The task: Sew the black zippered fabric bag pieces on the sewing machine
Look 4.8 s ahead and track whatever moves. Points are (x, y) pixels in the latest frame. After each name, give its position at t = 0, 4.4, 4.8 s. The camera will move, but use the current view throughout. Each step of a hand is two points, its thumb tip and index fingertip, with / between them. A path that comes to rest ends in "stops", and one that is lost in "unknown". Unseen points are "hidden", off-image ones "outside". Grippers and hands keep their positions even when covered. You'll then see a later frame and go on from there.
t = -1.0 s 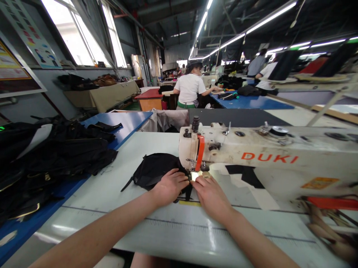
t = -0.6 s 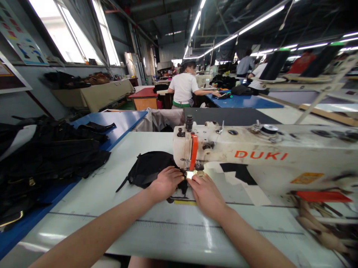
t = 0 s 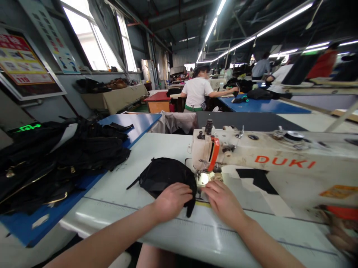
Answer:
black zippered fabric bag piece: (167, 179) hidden (159, 199)

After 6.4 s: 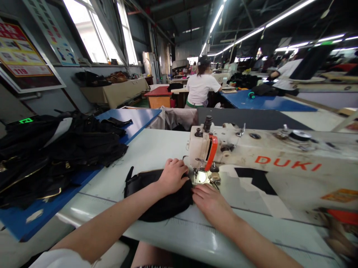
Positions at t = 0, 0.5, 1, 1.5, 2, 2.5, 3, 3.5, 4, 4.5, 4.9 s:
black zippered fabric bag piece: (159, 195) (167, 181) stops
left hand: (188, 179)/(187, 174) (192, 167)/(194, 162) (193, 170)/(197, 164) (193, 170)/(195, 164) (185, 192)/(194, 191) (173, 173)/(174, 169) (178, 167)/(180, 167) (185, 164)/(184, 160) (187, 172)/(189, 174) (190, 183)/(192, 182) (191, 185)/(191, 184)
right hand: (193, 199)/(193, 201) (201, 188)/(198, 188) (199, 190)/(198, 191) (199, 191)/(198, 191) (201, 192)/(196, 191) (204, 194)/(197, 192) (203, 194)/(196, 192) (202, 194)/(196, 191) (203, 194)/(197, 192) (203, 194)/(195, 193) (202, 196)/(196, 195)

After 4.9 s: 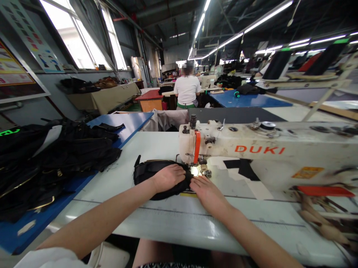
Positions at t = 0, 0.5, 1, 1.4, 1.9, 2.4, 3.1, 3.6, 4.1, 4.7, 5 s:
black zippered fabric bag piece: (162, 179) (162, 179) (162, 179) (162, 179) (162, 179) (162, 179) (162, 178) (161, 177) (162, 177) (162, 175) (162, 171)
right hand: (196, 188)/(190, 188) (196, 190)/(189, 188) (195, 190)/(189, 188) (195, 191)/(189, 189) (196, 193)/(189, 190) (197, 180)/(191, 180) (196, 179)/(192, 177) (196, 181)/(192, 178) (196, 186)/(192, 186) (197, 186)/(192, 185) (197, 181)/(193, 181)

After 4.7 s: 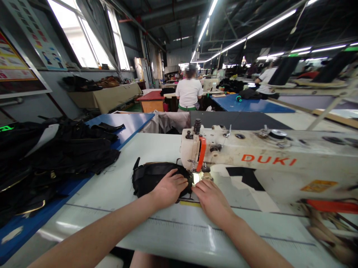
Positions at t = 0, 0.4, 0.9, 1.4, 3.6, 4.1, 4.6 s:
black zippered fabric bag piece: (161, 181) (162, 177) (162, 177) (146, 203) hidden hidden hidden
black zippered bag piece with white label: (55, 143) (55, 143) (55, 143) (55, 143) outside (1, 107) (38, 134)
left hand: (183, 188)/(189, 185) (184, 183)/(189, 180) (184, 182)/(190, 179) (169, 218)/(179, 211) outside outside (20, 98)/(22, 108)
right hand: (198, 194)/(193, 193) (199, 189)/(194, 188) (199, 188)/(192, 185) (189, 204)/(181, 200) (195, 203)/(186, 200) unknown

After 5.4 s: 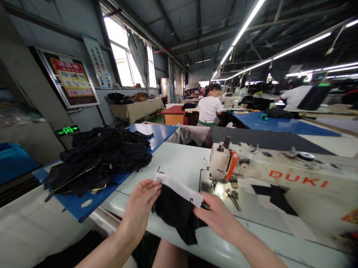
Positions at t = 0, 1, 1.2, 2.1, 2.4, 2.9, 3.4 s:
black zippered bag piece with white label: (176, 208) (183, 237) (182, 238) (178, 180) (171, 186) (175, 190) (179, 186)
left hand: (158, 186)/(153, 182) (185, 217)/(187, 218) (182, 217)/(184, 223) (170, 182)/(177, 183) (190, 193)/(189, 196) (198, 203)/(203, 199) (203, 198)/(206, 197)
right hand: (194, 209)/(191, 213) (199, 222)/(185, 211) (190, 233)/(181, 213) (183, 200)/(190, 177) (192, 205)/(191, 201) (203, 201)/(205, 202) (209, 202)/(211, 200)

